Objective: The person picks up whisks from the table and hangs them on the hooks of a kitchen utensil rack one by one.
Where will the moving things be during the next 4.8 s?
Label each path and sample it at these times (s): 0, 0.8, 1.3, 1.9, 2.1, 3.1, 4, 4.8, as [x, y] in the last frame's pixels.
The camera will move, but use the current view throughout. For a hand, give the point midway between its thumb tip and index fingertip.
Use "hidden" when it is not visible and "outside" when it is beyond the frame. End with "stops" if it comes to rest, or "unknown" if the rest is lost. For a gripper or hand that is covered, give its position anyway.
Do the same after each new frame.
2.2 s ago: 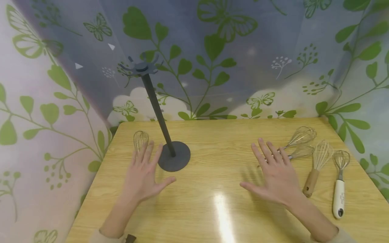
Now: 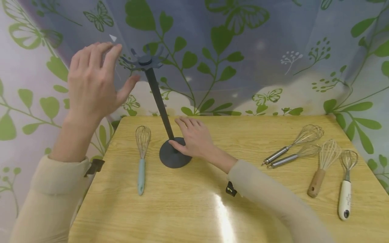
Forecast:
black utensil rack: [162, 111] [161, 110] [164, 110] [170, 111] [172, 111] [192, 110] [206, 114] [218, 116]
left hand: [133, 64] [138, 63] [143, 64] [152, 65] [156, 65] [181, 65] [199, 66] [214, 67]
right hand: [174, 130] [171, 128] [173, 129] [178, 130] [180, 129] [196, 130] [207, 132] [217, 133]

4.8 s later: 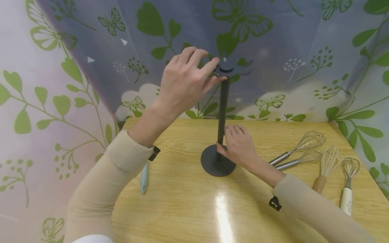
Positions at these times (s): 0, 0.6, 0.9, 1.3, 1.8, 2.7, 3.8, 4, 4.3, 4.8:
right hand: [220, 136] [222, 137] [222, 137] [225, 138] [242, 141] [267, 150] [274, 157] [274, 157] [271, 157] [265, 157]

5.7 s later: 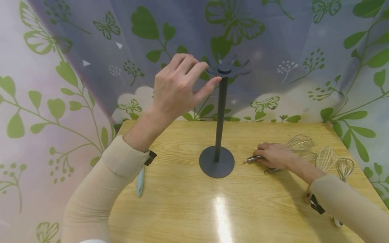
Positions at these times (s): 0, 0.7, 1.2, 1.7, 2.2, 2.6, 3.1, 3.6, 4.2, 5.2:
large steel whisk: [278, 151] [275, 147] [272, 144] [268, 142] [263, 140] [258, 139] [253, 137] [248, 137] [244, 138] [239, 133]
right hand: [253, 158] [250, 150] [248, 143] [246, 137] [242, 133] [240, 130] [239, 127] [238, 124] [239, 115] [236, 101]

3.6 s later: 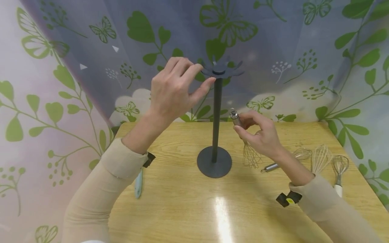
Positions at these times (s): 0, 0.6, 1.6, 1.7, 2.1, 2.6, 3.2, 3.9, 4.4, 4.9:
large steel whisk: [244, 136] [239, 138] [234, 133] [233, 133] [231, 134] [229, 134] [226, 131] [222, 125] [221, 122] [220, 120]
right hand: [234, 124] [234, 115] [231, 102] [230, 102] [227, 103] [226, 106] [225, 106] [221, 104] stops

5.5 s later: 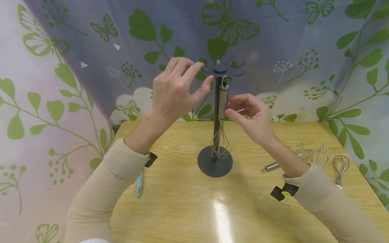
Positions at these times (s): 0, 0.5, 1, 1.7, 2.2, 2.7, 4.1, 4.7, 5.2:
small steel whisk: [276, 165] [276, 165] [276, 165] [276, 165] [276, 165] [276, 165] [284, 161] [283, 162] [280, 162]
right hand: [227, 108] [235, 122] [248, 130] [258, 136] [263, 145] [266, 154] [265, 165] [263, 166] [260, 163]

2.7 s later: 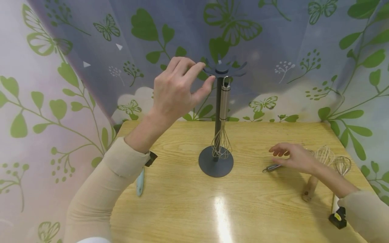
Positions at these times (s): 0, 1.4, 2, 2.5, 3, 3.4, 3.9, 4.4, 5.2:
small steel whisk: [280, 165] [286, 162] [284, 162] [281, 162] [277, 158] [272, 156] [265, 152] [261, 147] [256, 143]
right hand: [267, 154] [266, 165] [264, 166] [261, 163] [258, 157] [254, 153] [248, 148] [245, 139] [244, 131]

